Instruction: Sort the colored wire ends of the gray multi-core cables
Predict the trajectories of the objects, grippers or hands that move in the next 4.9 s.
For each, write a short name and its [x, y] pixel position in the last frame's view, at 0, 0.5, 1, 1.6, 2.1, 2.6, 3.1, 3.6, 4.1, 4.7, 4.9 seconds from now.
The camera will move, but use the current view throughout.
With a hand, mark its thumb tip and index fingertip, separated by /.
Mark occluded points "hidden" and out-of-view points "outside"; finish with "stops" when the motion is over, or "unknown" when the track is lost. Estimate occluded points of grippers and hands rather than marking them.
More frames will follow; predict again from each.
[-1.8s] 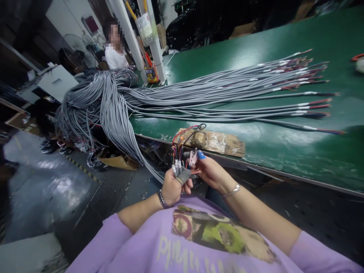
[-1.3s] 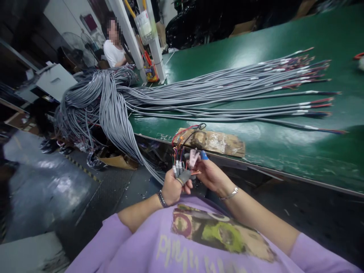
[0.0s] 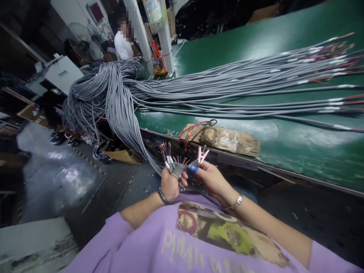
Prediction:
bunch of gray cables with colored wire ends: [171, 162] [171, 162] [181, 161] [182, 163] [180, 166] [180, 168] [185, 169] [180, 165] [184, 164] [181, 168] [180, 167]
left hand: [184, 162]/[183, 172] [186, 163]/[185, 171] [197, 164]/[193, 171] [197, 165]/[193, 174] [195, 167]/[191, 174] [196, 169]/[191, 174] [198, 173]/[193, 178] [194, 166]/[191, 173] [197, 166]/[194, 173] [194, 169]/[192, 174] [194, 168]/[192, 176]
right hand: [188, 165]/[192, 171] [204, 159]/[201, 167] [204, 145]/[198, 154] [204, 146]/[198, 153] [210, 146]/[197, 155] [198, 166]/[196, 169] [193, 169]/[197, 173] [204, 155]/[198, 161] [205, 145]/[197, 156] [209, 163]/[199, 168] [210, 149]/[199, 160]

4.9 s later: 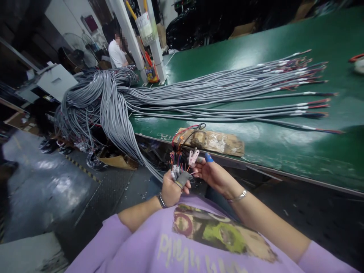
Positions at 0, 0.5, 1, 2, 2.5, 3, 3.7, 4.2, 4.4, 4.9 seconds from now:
right hand: [202, 152]/[192, 162] [193, 151]/[189, 157] [200, 162]/[191, 168] [188, 173]/[193, 178] [186, 170]/[189, 175] [186, 171]/[191, 176] [195, 149]/[191, 156] [195, 148]/[191, 157] [198, 148]/[192, 158] [200, 152]/[195, 160]

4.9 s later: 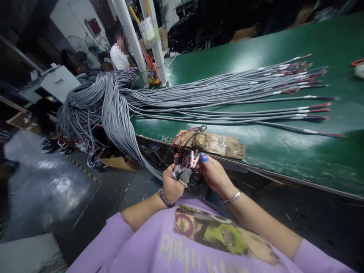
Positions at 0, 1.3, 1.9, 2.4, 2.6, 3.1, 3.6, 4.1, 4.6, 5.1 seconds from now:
bunch of gray cables with colored wire ends: [177, 170] [174, 170] [179, 167] [180, 169] [181, 171] [170, 168] [173, 169] [177, 170] [185, 179] [196, 187]
left hand: [195, 170]/[186, 173] [191, 170]/[184, 171] [192, 168]/[184, 169] [190, 171]/[182, 172] [191, 172]/[183, 174] [187, 170]/[179, 172] [186, 170]/[183, 173] [186, 168]/[190, 173] [200, 184]/[195, 188] [205, 195]/[207, 195]
right hand: [200, 154]/[195, 162] [199, 173]/[194, 172] [195, 155]/[194, 163] [195, 150]/[189, 156] [194, 149]/[188, 155] [202, 156]/[194, 164] [203, 163]/[198, 168] [204, 170]/[202, 174] [192, 180]/[195, 179] [206, 184]/[205, 184]

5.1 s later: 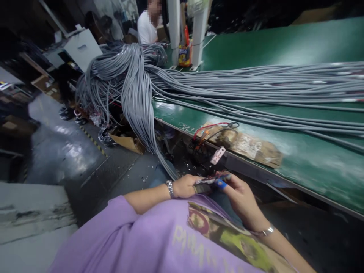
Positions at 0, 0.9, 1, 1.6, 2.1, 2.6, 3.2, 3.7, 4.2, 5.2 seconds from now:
bunch of gray cables with colored wire ends: [204, 181] [196, 173] [195, 172] [193, 172] [192, 169] [191, 169] [184, 164] [188, 168] [190, 163] [191, 166]
left hand: [212, 191]/[212, 191] [205, 174]/[201, 182] [205, 174]/[199, 182] [209, 179]/[199, 179] [206, 173]/[196, 176] [207, 176]/[194, 181] [200, 166]/[194, 172] [203, 170]/[192, 178] [208, 165]/[197, 176] [209, 169]/[196, 178]
right hand: [215, 181]/[214, 180] [203, 174]/[205, 180] [203, 174]/[205, 177] [199, 172]/[203, 175] [201, 170]/[205, 175] [202, 172]/[206, 176] [196, 175]/[202, 180] [219, 162]/[213, 169] [215, 148]/[207, 156] [223, 144]/[203, 151]

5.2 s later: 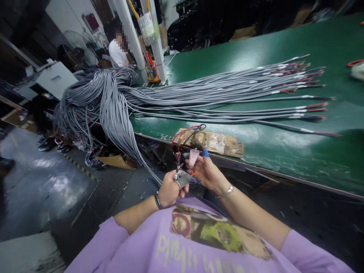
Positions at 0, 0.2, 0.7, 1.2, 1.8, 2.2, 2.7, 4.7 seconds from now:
left hand: [193, 173]/[186, 184] [192, 175]/[186, 185] [192, 170]/[187, 179] [191, 171]/[186, 181] [189, 168]/[185, 177] stops
right hand: [201, 146]/[186, 156] [197, 150]/[188, 158] [194, 151]/[189, 156] [197, 149]/[189, 157] [196, 153]/[188, 156] [196, 154]/[189, 158] [196, 149]/[189, 157] [195, 150]/[188, 155]

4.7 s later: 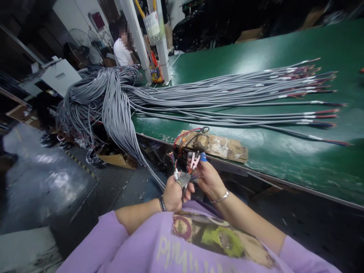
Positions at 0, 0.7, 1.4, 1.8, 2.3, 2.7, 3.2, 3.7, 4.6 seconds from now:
bunch of gray cables with colored wire ends: [177, 174] [177, 181] [184, 181] [180, 177] [175, 176] [175, 175] [182, 176] [178, 173] [181, 177]
left hand: [191, 171]/[188, 180] [190, 178]/[186, 184] [199, 184]/[191, 191] [193, 178]/[188, 184] [187, 174]/[184, 181] [189, 173]/[185, 181] [196, 176]/[188, 186] [192, 175]/[188, 181] [196, 179]/[189, 185]
right hand: [197, 153]/[189, 157] [201, 169]/[192, 176] [190, 173]/[193, 178] [192, 176]/[194, 181] [187, 174]/[192, 179] [203, 164]/[198, 173] [189, 173]/[191, 175] [200, 155]/[197, 165] [202, 152]/[191, 161]

